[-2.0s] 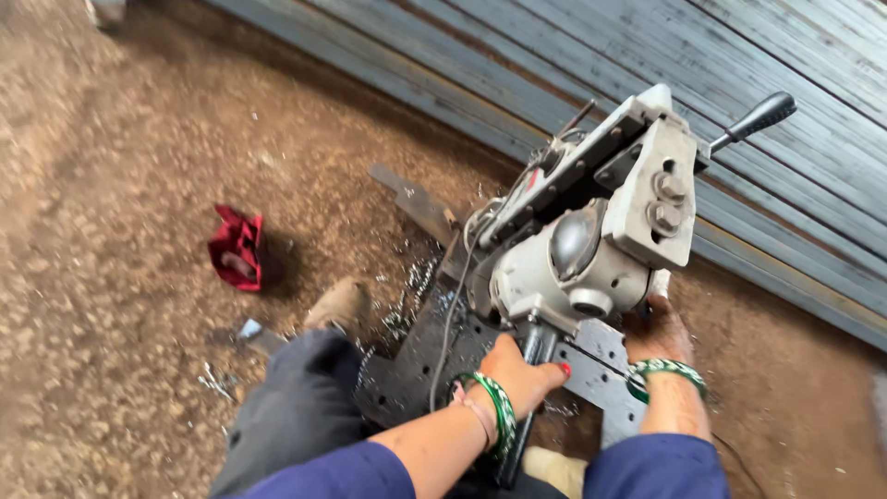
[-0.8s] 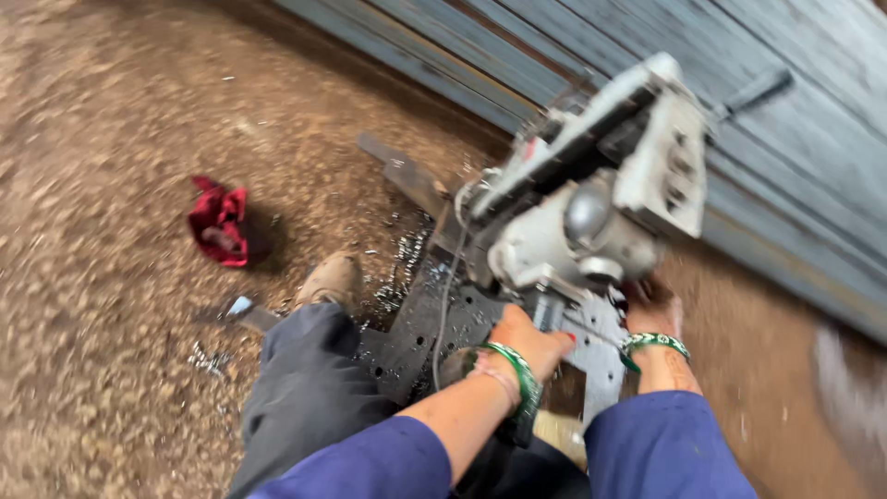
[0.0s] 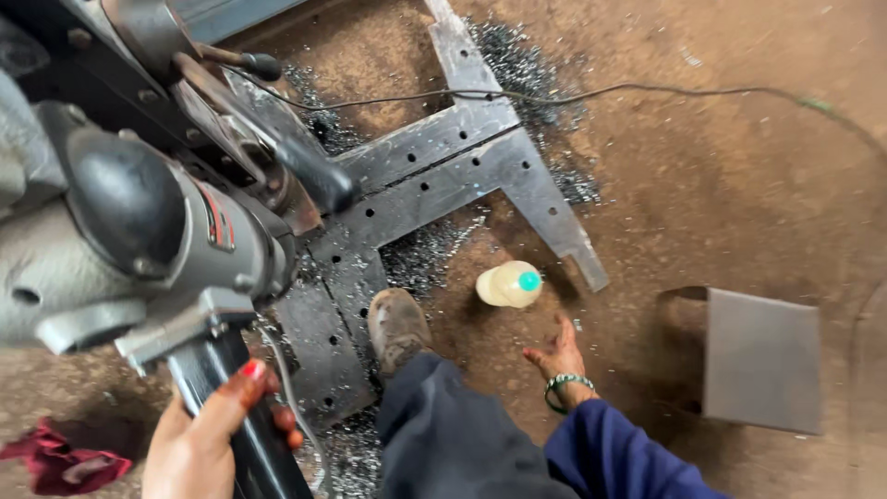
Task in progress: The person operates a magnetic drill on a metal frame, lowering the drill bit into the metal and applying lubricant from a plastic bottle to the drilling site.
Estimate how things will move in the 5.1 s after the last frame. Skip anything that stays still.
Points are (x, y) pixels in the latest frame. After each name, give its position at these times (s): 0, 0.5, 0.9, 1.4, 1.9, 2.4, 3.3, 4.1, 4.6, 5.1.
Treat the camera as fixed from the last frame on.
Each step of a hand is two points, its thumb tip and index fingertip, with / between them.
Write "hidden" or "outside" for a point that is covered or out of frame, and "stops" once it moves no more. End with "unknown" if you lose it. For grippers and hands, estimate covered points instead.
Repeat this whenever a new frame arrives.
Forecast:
plastic lubricant bottle with green cap: (507, 286) (577, 320) (573, 491) (711, 424) (644, 361) (681, 376) (680, 373) (687, 374) stops
left hand: (249, 370)/(248, 367) (282, 442)/(274, 417) (327, 425)/(310, 421) (459, 372)/(439, 372) (509, 315)/(492, 315) (508, 319)/(497, 319) stops
right hand: (526, 352)/(557, 316) (545, 331)/(573, 308) (596, 482)/(587, 469) (597, 423)/(642, 404) (540, 381)/(556, 346) (545, 364)/(556, 332) (541, 360)/(562, 329) (545, 358)/(566, 327) stops

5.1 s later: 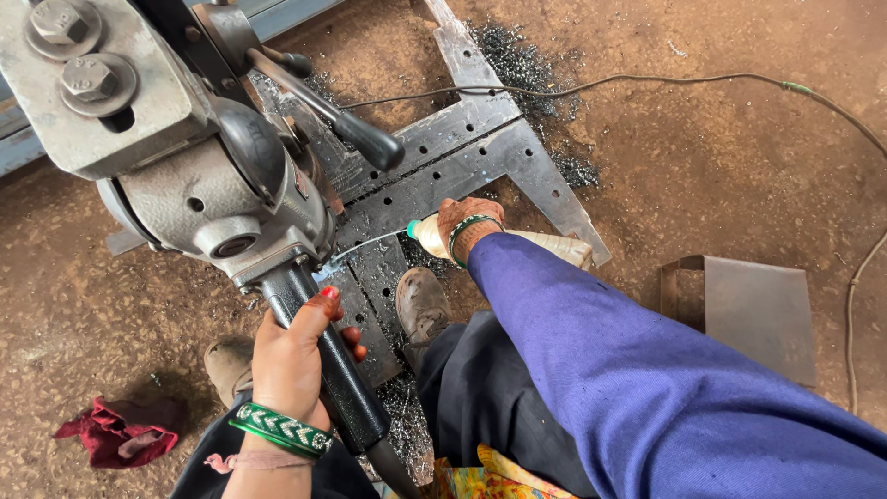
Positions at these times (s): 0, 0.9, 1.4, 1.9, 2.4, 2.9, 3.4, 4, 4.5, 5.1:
plastic lubricant bottle with green cap: (484, 243) (480, 241) (469, 241) (470, 240) (454, 236) (465, 244) (474, 248) stops
right hand: (462, 255)/(462, 211) (461, 252)/(460, 208) (451, 258)/(446, 212) (453, 253)/(448, 210) (460, 242)/(466, 203) (445, 255)/(448, 216) (446, 253)/(451, 219) (434, 242)/(453, 220) (434, 239)/(452, 223) (443, 248)/(454, 219)

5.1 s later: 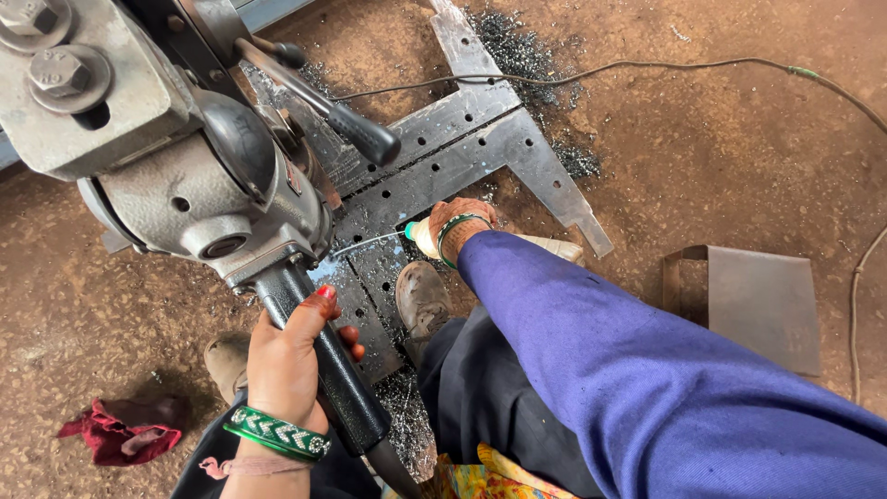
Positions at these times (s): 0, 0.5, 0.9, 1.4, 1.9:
plastic lubricant bottle with green cap: (477, 241) (477, 241) (474, 236) (491, 210) (450, 236)
left hand: (322, 294)/(322, 302) (321, 294)/(319, 300) (321, 299)/(324, 301) (326, 292)/(322, 303) (338, 274)/(339, 280)
right hand: (441, 242)/(453, 213) (442, 239)/(448, 224) (478, 235)/(489, 210) (502, 227)/(527, 206) (537, 181)/(543, 176)

